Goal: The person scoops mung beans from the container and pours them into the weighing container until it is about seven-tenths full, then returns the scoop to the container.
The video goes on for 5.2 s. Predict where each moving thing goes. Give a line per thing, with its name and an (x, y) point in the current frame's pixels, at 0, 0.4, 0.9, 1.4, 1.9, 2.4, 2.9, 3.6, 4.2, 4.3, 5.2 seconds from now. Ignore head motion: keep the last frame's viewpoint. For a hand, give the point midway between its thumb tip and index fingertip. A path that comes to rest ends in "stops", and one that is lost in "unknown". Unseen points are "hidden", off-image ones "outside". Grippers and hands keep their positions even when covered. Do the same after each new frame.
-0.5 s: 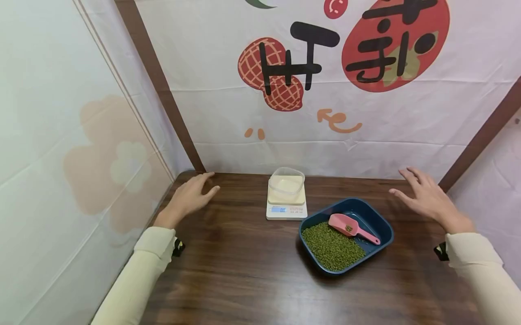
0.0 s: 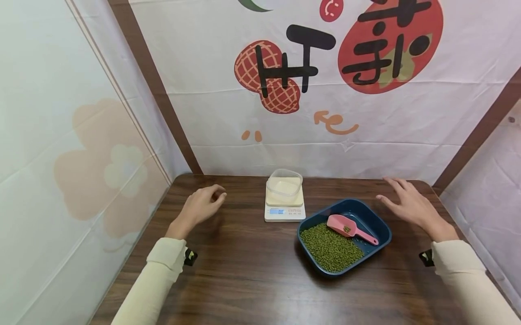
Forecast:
dark blue tub of mung beans: (344, 237) (344, 237) (344, 237) (344, 237) (344, 237) (344, 237) (344, 239) (339, 242) (331, 248) (330, 248) (315, 247)
left hand: (216, 193) (223, 199) (234, 206) (248, 215) (263, 219) (283, 229) (290, 243) (281, 239) (273, 238) (271, 237) (259, 231)
right hand: (369, 188) (364, 192) (358, 197) (354, 204) (354, 206) (355, 208) (357, 211) (355, 218) (353, 230) (353, 233) (343, 238)

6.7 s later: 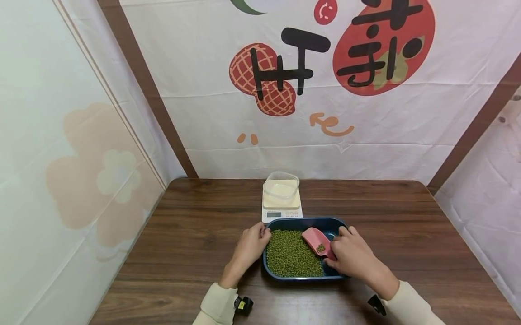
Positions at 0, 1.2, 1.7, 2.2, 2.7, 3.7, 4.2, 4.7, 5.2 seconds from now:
pink plastic scoop: (322, 246) (324, 240) (332, 235) (342, 235) (341, 236) (331, 237) (326, 236) (319, 235) (313, 235)
right hand: (320, 260) (322, 239) (329, 233) (336, 230) (334, 229) (324, 231) (317, 231) (313, 231) (308, 232)

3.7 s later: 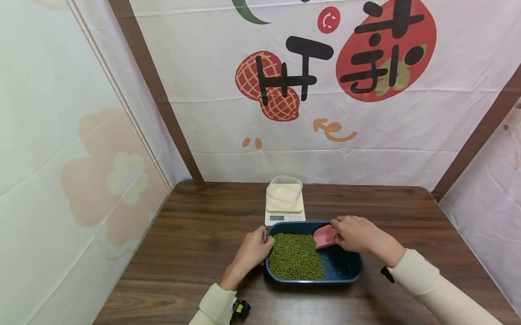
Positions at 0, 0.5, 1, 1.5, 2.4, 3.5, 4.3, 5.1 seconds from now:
pink plastic scoop: (330, 235) (325, 234) (319, 234) (315, 234) (309, 234) (302, 234) (295, 236) (294, 237)
right hand: (326, 235) (320, 234) (316, 234) (311, 235) (304, 233) (296, 236) (290, 240) (289, 240)

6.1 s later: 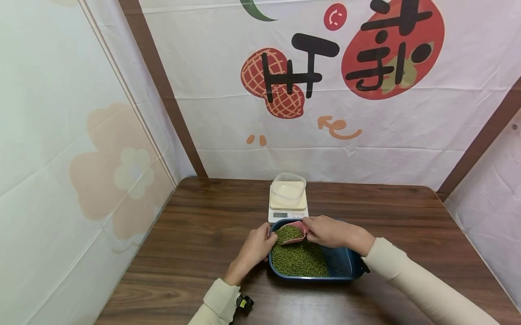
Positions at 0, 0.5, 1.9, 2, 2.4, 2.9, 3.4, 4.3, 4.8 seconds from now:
pink plastic scoop: (298, 232) (300, 230) (307, 208) (307, 206) (306, 197) (306, 190) (308, 184) stops
right hand: (297, 233) (301, 230) (307, 212) (307, 210) (306, 202) (304, 195) (307, 189) (305, 184) (305, 185)

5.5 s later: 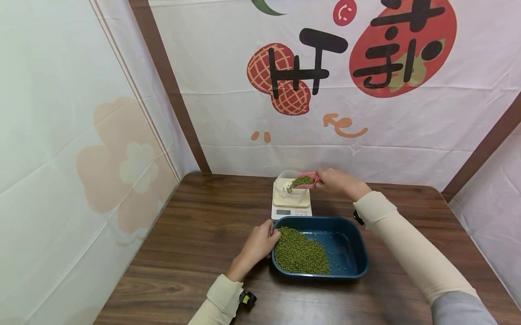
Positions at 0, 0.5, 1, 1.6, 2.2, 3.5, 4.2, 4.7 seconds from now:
pink plastic scoop: (310, 181) (311, 179) (311, 179) (311, 178) (313, 178) (318, 179) (323, 189) (326, 199)
right hand: (307, 184) (308, 183) (308, 182) (309, 182) (308, 181) (315, 182) (321, 193) (325, 204)

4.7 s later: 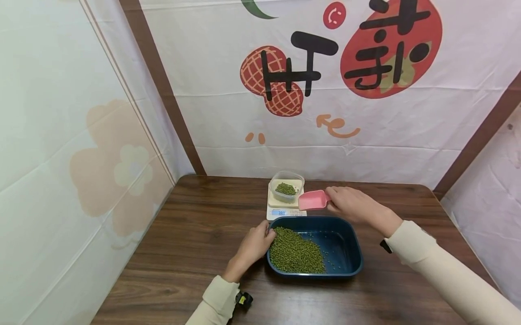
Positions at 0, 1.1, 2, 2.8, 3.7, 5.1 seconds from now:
pink plastic scoop: (320, 199) (333, 215) (341, 224) (343, 233) (337, 237) (324, 238)
right hand: (318, 203) (332, 218) (340, 225) (338, 231) (333, 235) (321, 237)

